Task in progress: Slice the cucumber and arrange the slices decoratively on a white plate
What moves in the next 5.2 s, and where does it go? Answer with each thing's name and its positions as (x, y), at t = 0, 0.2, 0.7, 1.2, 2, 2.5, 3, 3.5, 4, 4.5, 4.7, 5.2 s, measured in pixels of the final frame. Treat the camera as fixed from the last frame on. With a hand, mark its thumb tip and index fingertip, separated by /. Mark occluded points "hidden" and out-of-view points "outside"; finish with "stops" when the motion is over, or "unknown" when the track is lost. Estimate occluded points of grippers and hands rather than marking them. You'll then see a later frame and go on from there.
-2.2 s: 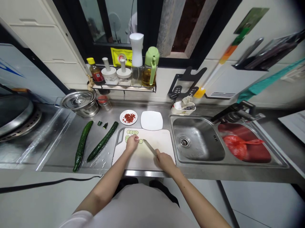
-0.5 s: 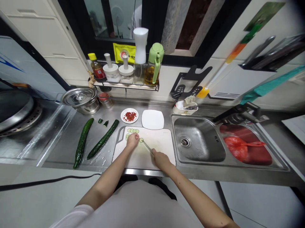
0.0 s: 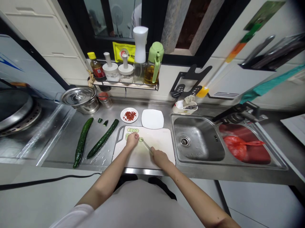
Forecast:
kitchen knife: (150, 149) (150, 149) (150, 149) (150, 150) (152, 152) (166, 145) stops
cucumber slice: (141, 139) (141, 139) (141, 139) (141, 139) (141, 139) (141, 139) (140, 140) (128, 139) stops
left hand: (138, 138)/(138, 137) (138, 138)/(138, 137) (138, 138)/(138, 137) (138, 138)/(138, 137) (138, 137)/(138, 137) (140, 139)/(140, 138) (138, 140)/(140, 139) (126, 140)/(126, 139) (125, 140)/(126, 139) (126, 139)/(126, 137) (130, 136)/(131, 133) (137, 131)/(138, 130)
right hand: (156, 155)/(152, 151) (156, 155)/(152, 151) (155, 154)/(152, 150) (157, 155)/(153, 151) (159, 160)/(156, 156) (168, 151)/(167, 147) stops

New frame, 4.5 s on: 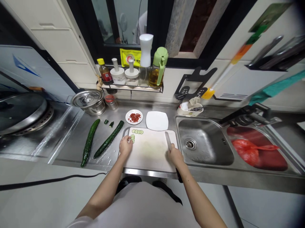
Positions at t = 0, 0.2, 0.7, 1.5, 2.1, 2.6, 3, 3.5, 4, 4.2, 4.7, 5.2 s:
kitchen knife: (169, 146) (169, 145) (169, 146) (167, 147) (157, 154) (156, 154) (156, 153) (156, 153) (155, 153) (155, 153) (155, 153) (157, 155)
cucumber slice: (142, 132) (142, 132) (142, 131) (146, 142) stops
left hand: (130, 140)/(131, 138) (135, 137)/(135, 134) (141, 132)/(142, 131) (144, 142)/(145, 140) stops
right hand: (171, 151)/(171, 147) (171, 151)/(171, 148) (171, 151)/(170, 148) (171, 154)/(169, 149) (162, 161)/(159, 157) (161, 161)/(158, 157) (161, 161)/(158, 157) (161, 160)/(158, 156) (160, 159)/(157, 154) (160, 159)/(157, 154) (161, 160)/(157, 155) (165, 165)/(160, 158)

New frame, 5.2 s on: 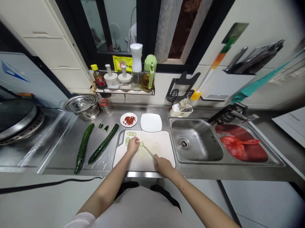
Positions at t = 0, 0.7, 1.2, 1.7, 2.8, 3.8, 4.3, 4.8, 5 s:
kitchen knife: (152, 155) (166, 148) (165, 146) (165, 146) (164, 145) (151, 153) stops
cucumber slice: (141, 144) (142, 144) (132, 145) (127, 144) stops
cucumber slice: (134, 134) (134, 134) (134, 134) (134, 134) (141, 142) stops
left hand: (138, 142)/(139, 141) (140, 144)/(141, 143) (133, 145)/(133, 144) (125, 145)/(126, 144) (140, 142)/(141, 141) (137, 142)/(138, 140) stops
right hand: (160, 164)/(155, 158) (168, 152)/(168, 149) (166, 150)/(166, 147) (166, 151)/(166, 147) (166, 151)/(166, 147) (157, 159)/(154, 155) stops

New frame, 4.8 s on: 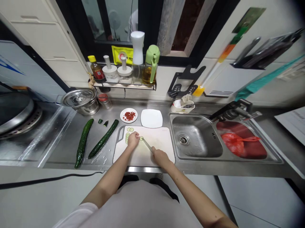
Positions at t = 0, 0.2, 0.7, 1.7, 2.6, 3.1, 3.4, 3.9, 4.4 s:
kitchen knife: (151, 148) (151, 148) (150, 147) (150, 147) (159, 149) (166, 143) stops
cucumber slice: (142, 138) (142, 138) (142, 138) (142, 138) (142, 138) (141, 137) (141, 137) (128, 143) (127, 144)
left hand: (138, 137)/(139, 136) (138, 137)/(138, 136) (138, 137)/(139, 136) (138, 137)/(138, 136) (140, 138)/(140, 137) (139, 138)/(141, 136) (141, 138)/(142, 137) (126, 143)/(126, 142) (129, 134)/(129, 131)
right hand: (156, 155)/(153, 151) (156, 155)/(152, 151) (155, 153)/(152, 149) (155, 153)/(151, 149) (162, 155)/(161, 151) (168, 148)/(168, 144) stops

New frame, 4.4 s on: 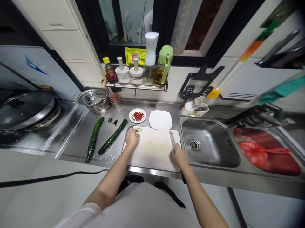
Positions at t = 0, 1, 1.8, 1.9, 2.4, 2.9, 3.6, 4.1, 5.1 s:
kitchen knife: (174, 146) (171, 147) (159, 152) (158, 152) (157, 151) (157, 151) (156, 151) (156, 150) (158, 153)
cucumber slice: (139, 130) (150, 141) stops
left hand: (137, 135)/(137, 131) (147, 140)/(148, 139) stops
right hand: (175, 152)/(175, 148) (175, 154)/(173, 150) (164, 160)/(162, 156) (163, 160)/(161, 156) (163, 160)/(159, 155) (162, 159)/(159, 154) (162, 158)/(158, 153) (162, 158)/(158, 153) (165, 163)/(160, 156)

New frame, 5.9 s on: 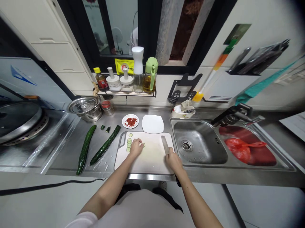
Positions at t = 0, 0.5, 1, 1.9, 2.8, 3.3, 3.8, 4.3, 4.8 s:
kitchen knife: (167, 150) (166, 150) (166, 150) (166, 149) (166, 149) (166, 149) (160, 152) (153, 155) (153, 154)
cucumber slice: (143, 144) (143, 145) (127, 152) stops
cucumber slice: (130, 135) (130, 135) (130, 135) (129, 134) (131, 134) (143, 144) stops
left hand: (142, 144)/(141, 143) (143, 145)/(143, 144) (126, 151)/(127, 150) (130, 135)/(130, 133) (131, 135)/(132, 134) (142, 144)/(144, 142) (140, 143)/(141, 140) stops
right hand: (169, 155)/(169, 152) (168, 155)/(168, 152) (168, 155)/(167, 152) (168, 155)/(167, 151) (168, 155)/(168, 151) (168, 155)/(167, 151) (164, 159)/(162, 154) (159, 162)/(156, 158) (158, 162)/(155, 157)

